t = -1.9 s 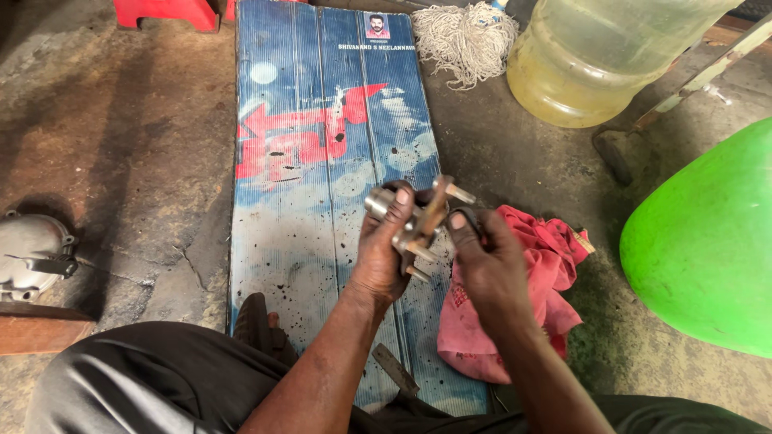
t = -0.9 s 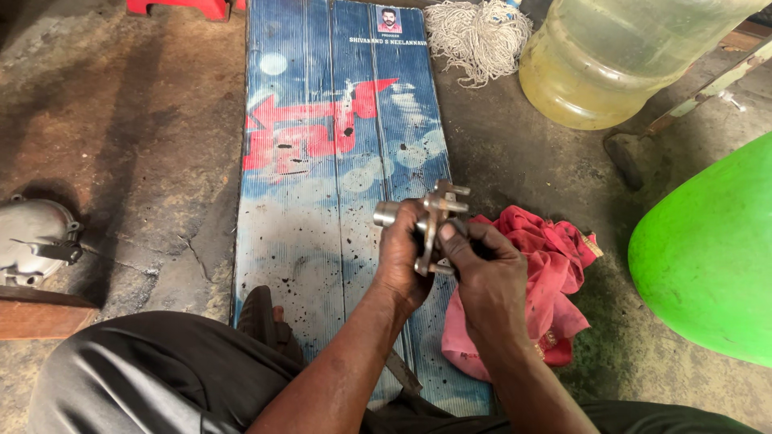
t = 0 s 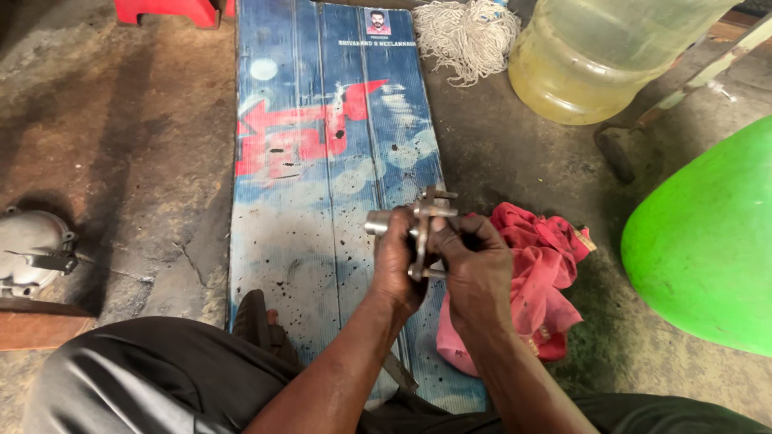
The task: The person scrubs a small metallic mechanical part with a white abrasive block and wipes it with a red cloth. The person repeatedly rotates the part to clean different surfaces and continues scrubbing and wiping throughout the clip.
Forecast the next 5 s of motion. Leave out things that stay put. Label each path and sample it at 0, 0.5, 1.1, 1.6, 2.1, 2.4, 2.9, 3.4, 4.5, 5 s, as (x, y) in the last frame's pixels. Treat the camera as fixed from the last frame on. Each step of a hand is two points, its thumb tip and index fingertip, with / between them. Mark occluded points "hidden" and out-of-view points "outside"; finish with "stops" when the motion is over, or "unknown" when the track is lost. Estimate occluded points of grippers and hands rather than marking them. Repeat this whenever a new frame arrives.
metal wheel hub with studs: (421, 233) (420, 234) (404, 232) (399, 222) (388, 208) (398, 219) (412, 230) stops
flat whitish scraping bar: (401, 373) (401, 373) (401, 373) (401, 373) (390, 357) (465, 205) (462, 201) (452, 202) (475, 199) (468, 200)
dark folded sandpaper piece: (452, 229) (451, 231) (444, 242) (485, 231) (439, 241) (439, 241) hidden hidden hidden hidden
left hand: (411, 212)/(429, 214) (409, 210)/(428, 213) (394, 208)/(418, 211) (391, 201)/(411, 201) (367, 178)/(397, 179) (388, 195)/(411, 199) (403, 203)/(428, 188) (402, 205)/(428, 190) (412, 211)/(436, 192) (411, 206)/(437, 190)
right hand: (439, 223)/(443, 225) (437, 224)/(445, 233) (420, 244)/(427, 241) (462, 215)/(464, 225) (397, 362)/(410, 353) (464, 221)/(469, 214) (453, 216)/(472, 207) (444, 221)/(464, 206) (455, 213)/(473, 203) (447, 215)/(466, 206)

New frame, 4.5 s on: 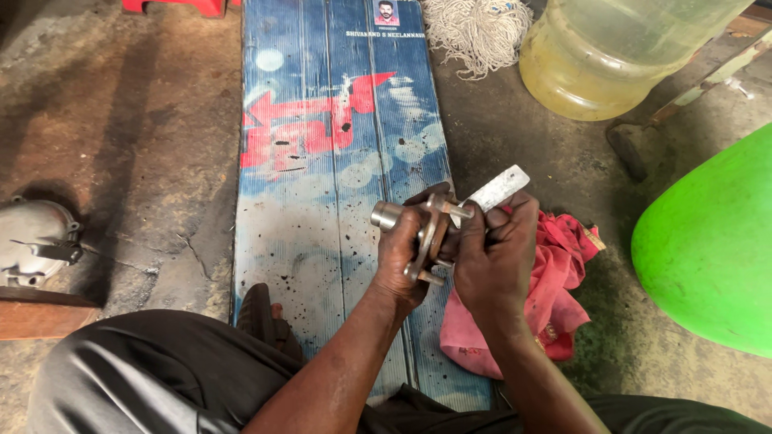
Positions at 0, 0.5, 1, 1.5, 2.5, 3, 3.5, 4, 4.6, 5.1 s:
flat whitish scraping bar: (490, 195) (483, 196) (484, 201) (473, 200) (485, 197) (488, 197) (478, 202) (489, 200) stops
left hand: (421, 206)/(445, 187) (420, 201)/(446, 185) (407, 204)/(438, 182) (413, 203)/(441, 186) (416, 198)/(445, 183) (415, 199)/(445, 189) (409, 201)/(437, 190) (420, 202)/(446, 204) stops
right hand: (465, 209)/(484, 199) (458, 211)/(477, 201) (465, 209)/(482, 202) (454, 215)/(472, 199) (458, 210)/(476, 202) (460, 209)/(475, 204) (446, 220)/(461, 205) (460, 211)/(472, 206) stops

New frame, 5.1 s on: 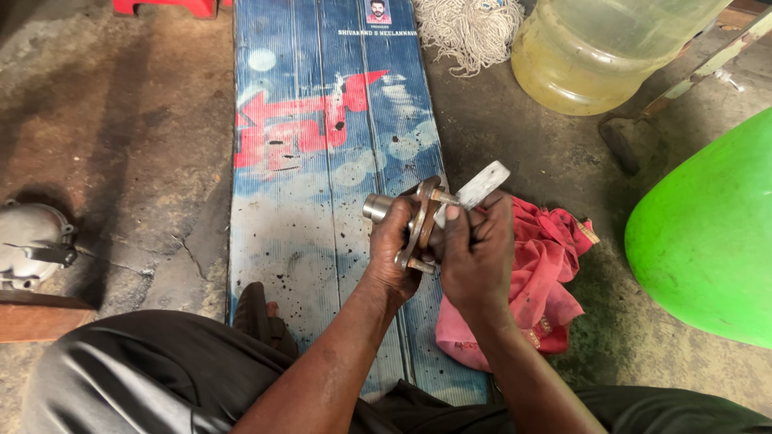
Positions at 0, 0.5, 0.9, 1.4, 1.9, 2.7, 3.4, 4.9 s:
flat whitish scraping bar: (474, 192) (482, 190) (485, 188) (473, 199) (471, 196) (498, 188) (485, 205) (534, 190)
left hand: (411, 196)/(436, 199) (415, 195)/(440, 203) (416, 198)/(443, 206) (402, 195)/(432, 199) (412, 201)/(437, 201) (408, 202)/(435, 181) (411, 199)/(430, 181) (396, 185)/(457, 192)
right hand: (450, 206)/(462, 205) (456, 205)/(465, 204) (457, 203)/(459, 202) (457, 211)/(465, 207) (449, 213)/(457, 208) (482, 202)/(513, 176) (457, 201)/(480, 196) (527, 186)/(556, 164)

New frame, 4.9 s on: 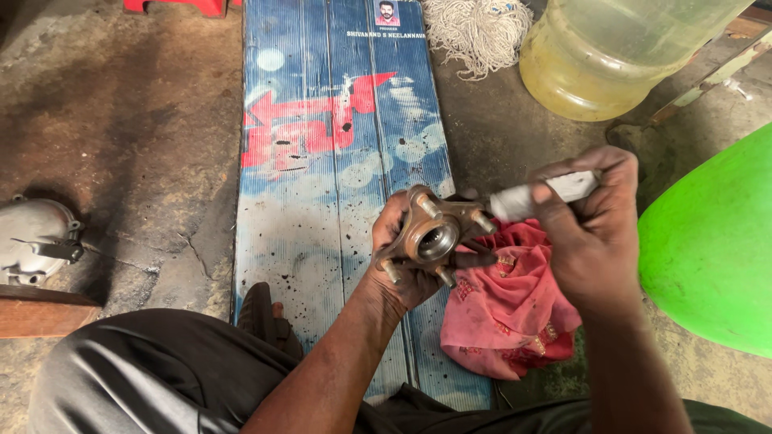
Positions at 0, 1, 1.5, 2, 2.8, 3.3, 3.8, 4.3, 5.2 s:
metal wheel hub with studs: (429, 236) (443, 227) (436, 225) (438, 227) (439, 231) (439, 228) (440, 227) (438, 229) (428, 223)
flat whitish scraping bar: (544, 195) (520, 214) (471, 239) (470, 240) (479, 246) (485, 245) (484, 246) (482, 246) (453, 254)
left hand: (405, 188)/(465, 196) (423, 195)/(468, 216) (421, 202)/(449, 207) (424, 203)/(444, 205) (430, 206)/(455, 212) (432, 210)/(452, 216) (433, 205)/(457, 212) (432, 208)/(453, 214) (419, 205)/(448, 205)
right hand: (538, 191)/(567, 170) (518, 222)/(517, 204) (460, 232)/(462, 212) (460, 236)/(462, 224) (464, 235)/(468, 227) (467, 232)/(472, 228) (465, 234)/(469, 229) (463, 237)/(470, 235) (448, 253)/(451, 246)

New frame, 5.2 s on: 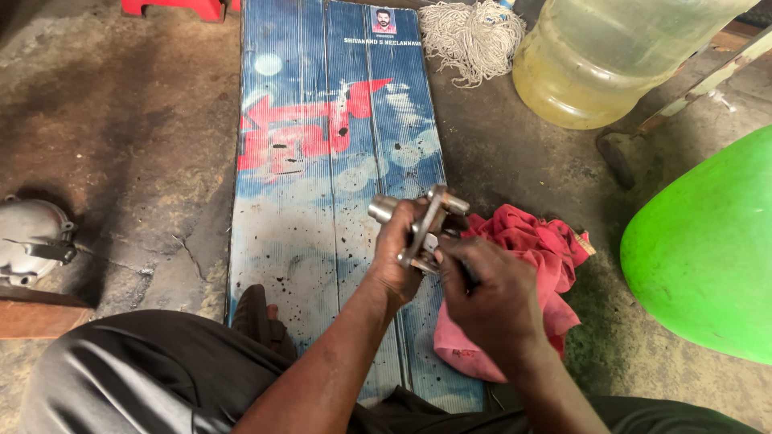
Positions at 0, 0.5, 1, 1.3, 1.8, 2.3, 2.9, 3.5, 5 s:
flat whitish scraping bar: (449, 258) (491, 220) (502, 218) (489, 223) (490, 225) (485, 235) (481, 233) (451, 227) (464, 233)
left hand: (416, 210)/(444, 210) (417, 208)/(456, 194) (424, 215)/(452, 184) (422, 202)/(452, 180) (422, 208)/(454, 192) (420, 208)/(452, 195) (419, 207)/(451, 205) (418, 212)/(449, 200) (414, 214)/(441, 217)
right hand: (444, 257)/(447, 250) (491, 225)/(506, 210) (486, 213)/(517, 208) (470, 220)/(482, 199) (479, 221)/(479, 210) (477, 226)/(478, 217) (473, 224)/(471, 217) (452, 222)/(453, 213) (447, 226)/(454, 219)

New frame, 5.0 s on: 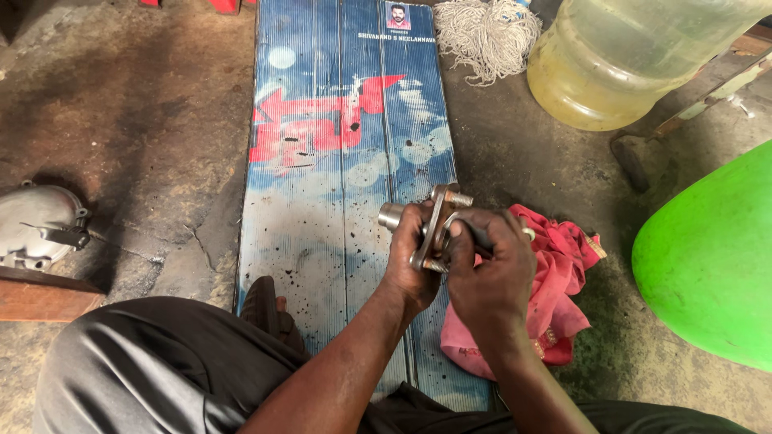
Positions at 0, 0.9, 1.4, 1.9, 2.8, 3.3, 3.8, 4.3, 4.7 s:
right hand: (457, 220)/(464, 214) (458, 221)/(463, 217) (458, 223)/(462, 216) (456, 223)/(461, 217) (457, 224)/(460, 218) (452, 229)/(452, 224) (460, 221)/(466, 216) stops

